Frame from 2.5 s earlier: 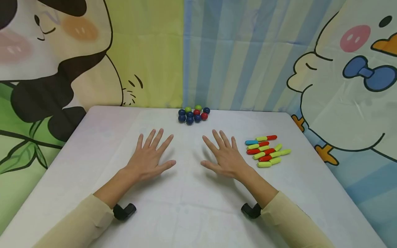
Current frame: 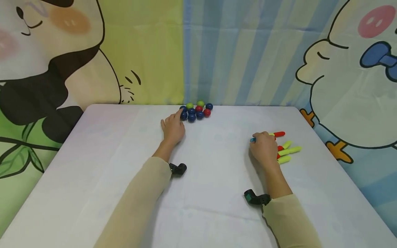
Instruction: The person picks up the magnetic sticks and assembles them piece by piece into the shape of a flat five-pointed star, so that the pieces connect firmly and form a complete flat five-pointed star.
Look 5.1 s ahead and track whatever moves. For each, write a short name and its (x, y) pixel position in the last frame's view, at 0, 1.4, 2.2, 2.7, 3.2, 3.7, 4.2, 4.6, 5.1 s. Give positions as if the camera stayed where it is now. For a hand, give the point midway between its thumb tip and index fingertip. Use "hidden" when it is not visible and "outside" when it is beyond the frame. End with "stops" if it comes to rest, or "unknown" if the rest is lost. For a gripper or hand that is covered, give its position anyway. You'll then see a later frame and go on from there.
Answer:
dark blue magnetic ball: (184, 116) (182, 130) (199, 151) (200, 153) (198, 154) (204, 158) (205, 157) (201, 153) (199, 150)
light blue magnetic stick: (253, 140) (242, 134) (214, 149) (211, 152) (210, 152) (206, 148) (199, 145) (196, 142) (194, 139)
left hand: (180, 115) (180, 130) (199, 151) (200, 152) (200, 155) (205, 159) (206, 158) (202, 154) (200, 151)
right hand: (253, 139) (238, 134) (211, 149) (208, 153) (211, 151) (208, 149) (208, 148) (231, 138) (258, 143)

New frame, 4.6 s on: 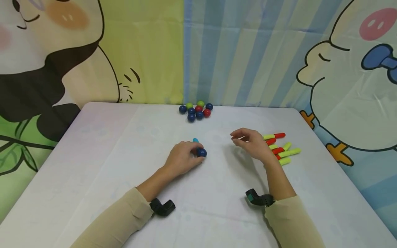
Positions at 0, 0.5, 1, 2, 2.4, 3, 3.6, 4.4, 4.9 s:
dark blue magnetic ball: (202, 153) (200, 150) (199, 150) (199, 150) (199, 149) (196, 147) (194, 146) stops
light blue magnetic stick: (196, 142) (195, 139) (194, 139) (194, 139) (193, 137) (191, 136) (189, 135) stops
yellow-green magnetic stick: hidden (259, 147) (256, 143) (237, 138) (219, 145) (208, 146) (206, 145) stops
left hand: (202, 154) (200, 152) (199, 151) (199, 151) (199, 150) (196, 147) (194, 146) stops
right hand: (231, 139) (259, 144) (253, 144) (234, 140) (215, 146) (205, 146) (205, 145) (210, 117) (207, 115)

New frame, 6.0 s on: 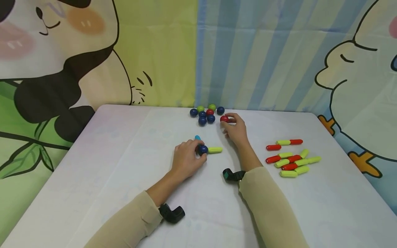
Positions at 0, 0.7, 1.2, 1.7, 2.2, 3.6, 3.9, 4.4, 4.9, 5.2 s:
red magnetic ball: (224, 119) (230, 128) (232, 144) (230, 148) (228, 148) stops
red magnetic stick: (274, 147) (274, 147) (274, 147) (274, 147) (274, 147) (274, 147) (273, 147) (273, 146) (267, 142) (263, 140)
right hand: (222, 118) (228, 126) (228, 142) (227, 147) (226, 146) (234, 144) (249, 138) (272, 147) (265, 144) (261, 141)

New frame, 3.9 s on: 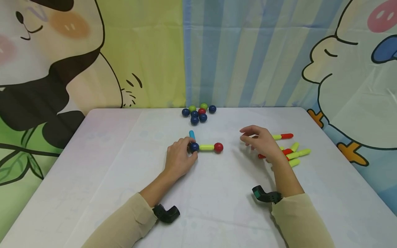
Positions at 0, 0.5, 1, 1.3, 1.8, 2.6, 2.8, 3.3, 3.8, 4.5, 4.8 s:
yellow-green magnetic stick: (207, 147) (207, 147) (207, 147) (207, 148) (209, 149) (210, 150) (209, 150) (210, 149) (210, 150) (207, 154) (203, 155)
red magnetic ball: (218, 147) (218, 147) (219, 147) (219, 148) (221, 149) (222, 150) (222, 150) (222, 150) (222, 151) (219, 158) (213, 160)
red magnetic stick: (265, 142) (264, 141) (258, 138) (254, 136) (244, 134) (233, 137) (232, 137) (228, 139) (226, 140) (225, 150) (221, 153)
right hand: (241, 135) (263, 142) (257, 140) (252, 138) (243, 136) (233, 137) (230, 134) (227, 136) (226, 137) (226, 146) (222, 149)

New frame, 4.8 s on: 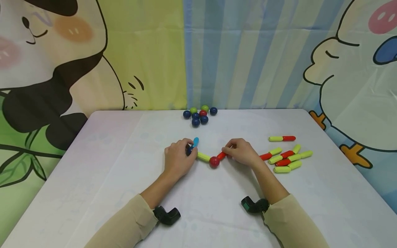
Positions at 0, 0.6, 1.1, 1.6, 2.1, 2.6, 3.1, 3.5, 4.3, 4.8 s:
yellow-green magnetic stick: (203, 157) (196, 161) (195, 160) (194, 160) (193, 159) (193, 159) (193, 159) (193, 161) stops
red magnetic ball: (214, 162) (203, 168) (201, 168) (200, 168) (198, 167) (199, 167) (198, 167) (198, 169) stops
red magnetic stick: (222, 155) (214, 164) (213, 165) (212, 165) (211, 164) (211, 163) (211, 164) (212, 166) (212, 170) (212, 170)
dark blue magnetic ball: (204, 120) (204, 120) (204, 120) (204, 120) (204, 120) (207, 122) (211, 124) (211, 126) (210, 137) (208, 139)
right hand: (223, 151) (216, 159) (219, 138) (213, 124) (206, 121) (207, 121) (210, 124) (210, 126) (208, 136) (208, 137)

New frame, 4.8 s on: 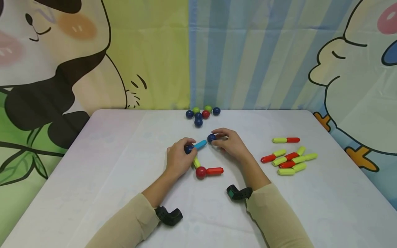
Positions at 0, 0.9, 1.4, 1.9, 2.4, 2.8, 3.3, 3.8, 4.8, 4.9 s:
dark blue magnetic ball: (189, 148) (189, 148) (189, 152) (193, 167) (190, 170) stops
light blue magnetic stick: (200, 145) (200, 144) (200, 147) (198, 155) (195, 159) stops
yellow-green magnetic stick: (197, 163) (197, 163) (198, 167) (204, 174) stops
red magnetic ball: (201, 172) (202, 172) (206, 177) (216, 181) stops
red magnetic stick: (215, 171) (215, 171) (219, 174) (226, 173) stops
dark blue magnetic ball: (212, 139) (209, 139) (206, 142) (202, 145) (198, 147) stops
red magnetic stick: (268, 158) (268, 158) (268, 158) (268, 158) (268, 158) (268, 158) (268, 158) (268, 158) (262, 150) (259, 147)
right hand: (211, 137) (210, 139) (209, 140) (206, 143) (202, 147) (204, 146) (221, 142) (253, 145) (259, 153) (256, 149)

